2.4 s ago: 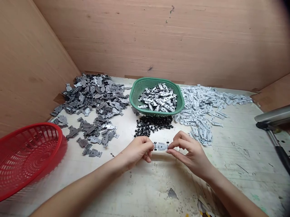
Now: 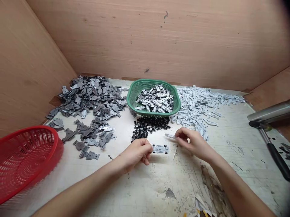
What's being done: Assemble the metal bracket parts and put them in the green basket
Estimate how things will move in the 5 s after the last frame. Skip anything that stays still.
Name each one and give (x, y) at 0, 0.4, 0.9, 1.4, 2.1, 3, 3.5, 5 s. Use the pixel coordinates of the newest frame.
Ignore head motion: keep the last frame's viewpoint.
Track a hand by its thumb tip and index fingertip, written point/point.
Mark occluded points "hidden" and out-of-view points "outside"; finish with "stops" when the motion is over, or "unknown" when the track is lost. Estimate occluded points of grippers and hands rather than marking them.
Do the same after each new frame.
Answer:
gray metal base plate: (159, 149) (160, 150) (159, 149) (160, 149) (172, 105) hidden hidden hidden
white metal cover piece: (171, 137) (163, 148) (160, 148) (161, 147) (172, 103) hidden hidden hidden
gray metal base plate: hidden hidden hidden hidden hidden hidden (157, 161) (162, 152)
small black wheel axle: hidden hidden hidden hidden hidden hidden (170, 138) (158, 153)
left hand: (152, 150)/(150, 152) (152, 150)/(150, 152) (153, 149)/(150, 152) (154, 149)/(151, 151) (125, 130)/(123, 128) (119, 132)/(119, 134) (160, 156)/(157, 151) (158, 154)/(156, 159)
right hand: (177, 139)/(177, 138) (173, 147)/(171, 145) (168, 148)/(171, 146) (168, 149)/(170, 151) (177, 108)/(177, 114) (165, 127)/(162, 130) (173, 141)/(171, 142) (165, 156)/(161, 158)

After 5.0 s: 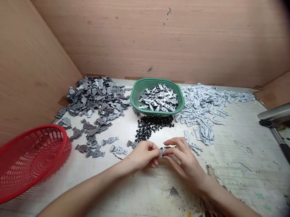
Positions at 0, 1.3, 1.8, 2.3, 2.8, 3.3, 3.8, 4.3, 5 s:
white metal cover piece: (196, 148) hidden hidden (197, 147) (200, 149) (176, 151) (169, 152) stops
small black wheel axle: hidden (177, 146) (173, 151) stops
right hand: (169, 155)/(165, 157) (180, 146)/(178, 146) (177, 153)/(175, 154) (195, 148)/(195, 146) (205, 152)/(206, 151) (187, 149)/(185, 148) (177, 150)/(177, 150) (177, 148)/(178, 150) (175, 149)/(179, 156)

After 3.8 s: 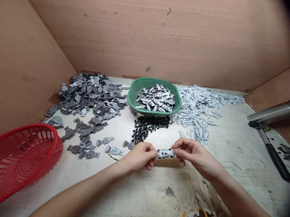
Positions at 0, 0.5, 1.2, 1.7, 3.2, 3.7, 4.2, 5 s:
gray metal base plate: (129, 145) (129, 145) (129, 145) (132, 148) (161, 154) (160, 153) (163, 154) (162, 154)
small black wheel axle: hidden hidden hidden hidden (163, 145) (157, 153) stops
left hand: (158, 155)/(156, 158) (159, 153)/(157, 156) (158, 152)/(156, 155) (126, 148)/(122, 145) (157, 157)/(154, 158) (156, 156)/(154, 158) (156, 157)/(153, 160) (154, 158)/(152, 160)
right hand: (174, 151)/(173, 150) (174, 149)/(174, 150) (172, 150)/(175, 157) (171, 104)/(174, 112) (166, 147)/(165, 149) (164, 157)/(161, 159) (166, 140)/(163, 140) (174, 147)/(171, 147)

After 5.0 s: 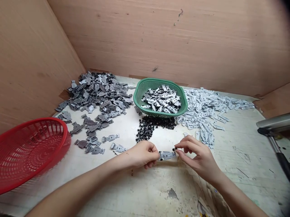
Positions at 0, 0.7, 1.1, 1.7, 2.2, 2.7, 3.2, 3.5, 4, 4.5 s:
white metal cover piece: (188, 138) (188, 138) (188, 138) (182, 141) (188, 152) (176, 163) (181, 164) (168, 153) stops
left hand: (158, 158)/(157, 160) (159, 159)/(157, 160) (159, 159)/(157, 160) (159, 158)/(156, 159) (159, 158)/(156, 159) (159, 156)/(156, 158) (159, 156)/(156, 158) (161, 157)/(157, 159) (162, 156)/(158, 157) (164, 156)/(158, 158)
right hand: (179, 149)/(176, 148) (180, 159)/(176, 162) (186, 148)/(184, 148) (184, 134)/(182, 133) (193, 146)/(192, 147) (181, 155)/(177, 151) (189, 164)/(191, 170) (176, 149)/(179, 156) (176, 151)/(181, 157) (175, 151)/(175, 156)

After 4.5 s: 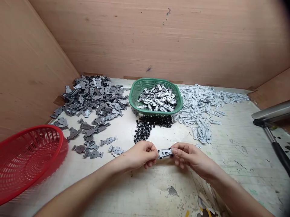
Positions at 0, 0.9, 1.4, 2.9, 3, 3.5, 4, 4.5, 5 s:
gray metal base plate: (109, 140) (109, 140) (109, 140) (109, 140) (109, 140) (109, 140) (109, 140) (109, 140) (118, 138)
small black wheel axle: (171, 152) (166, 151) (166, 154) (166, 154) (166, 154) (165, 153) (166, 154) (166, 155) hidden
left hand: (161, 155)/(156, 157) (164, 152)/(160, 151) (164, 152)/(165, 156) (165, 152)/(165, 158) (165, 151)/(165, 156) (165, 151)/(165, 153) (165, 152)/(163, 153) (163, 152)/(163, 153) (113, 143)/(113, 140)
right hand: (172, 150)/(173, 154) (166, 155)/(168, 161) (170, 156)/(167, 160) (171, 155)/(168, 159) (170, 156)/(167, 158) (162, 156)/(166, 159) (168, 156)/(170, 161) (168, 156)/(171, 161) (164, 117)/(169, 124)

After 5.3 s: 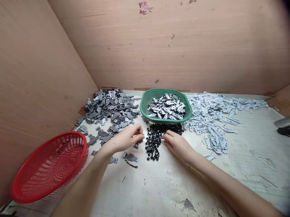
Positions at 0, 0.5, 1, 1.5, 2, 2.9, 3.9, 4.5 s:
gray metal base plate: (137, 143) (174, 166) (176, 154) (172, 154) (159, 129) (175, 158) stops
small black wheel axle: hidden (169, 135) (179, 146) (169, 154) (154, 132) (170, 158) stops
left hand: (145, 138)/(143, 140) (168, 165)/(174, 163) (174, 156)/(169, 157) (170, 154)/(168, 158) (154, 133)/(153, 139) (169, 157)/(167, 161) (168, 156)/(166, 157) (167, 157)/(166, 158)
right hand: (168, 139)/(164, 141) (174, 137)/(171, 138) (181, 150)/(183, 151) (175, 155)/(172, 157) (147, 189)/(138, 163) (182, 146)/(178, 145) (184, 149)/(180, 149) (180, 147)/(180, 151)

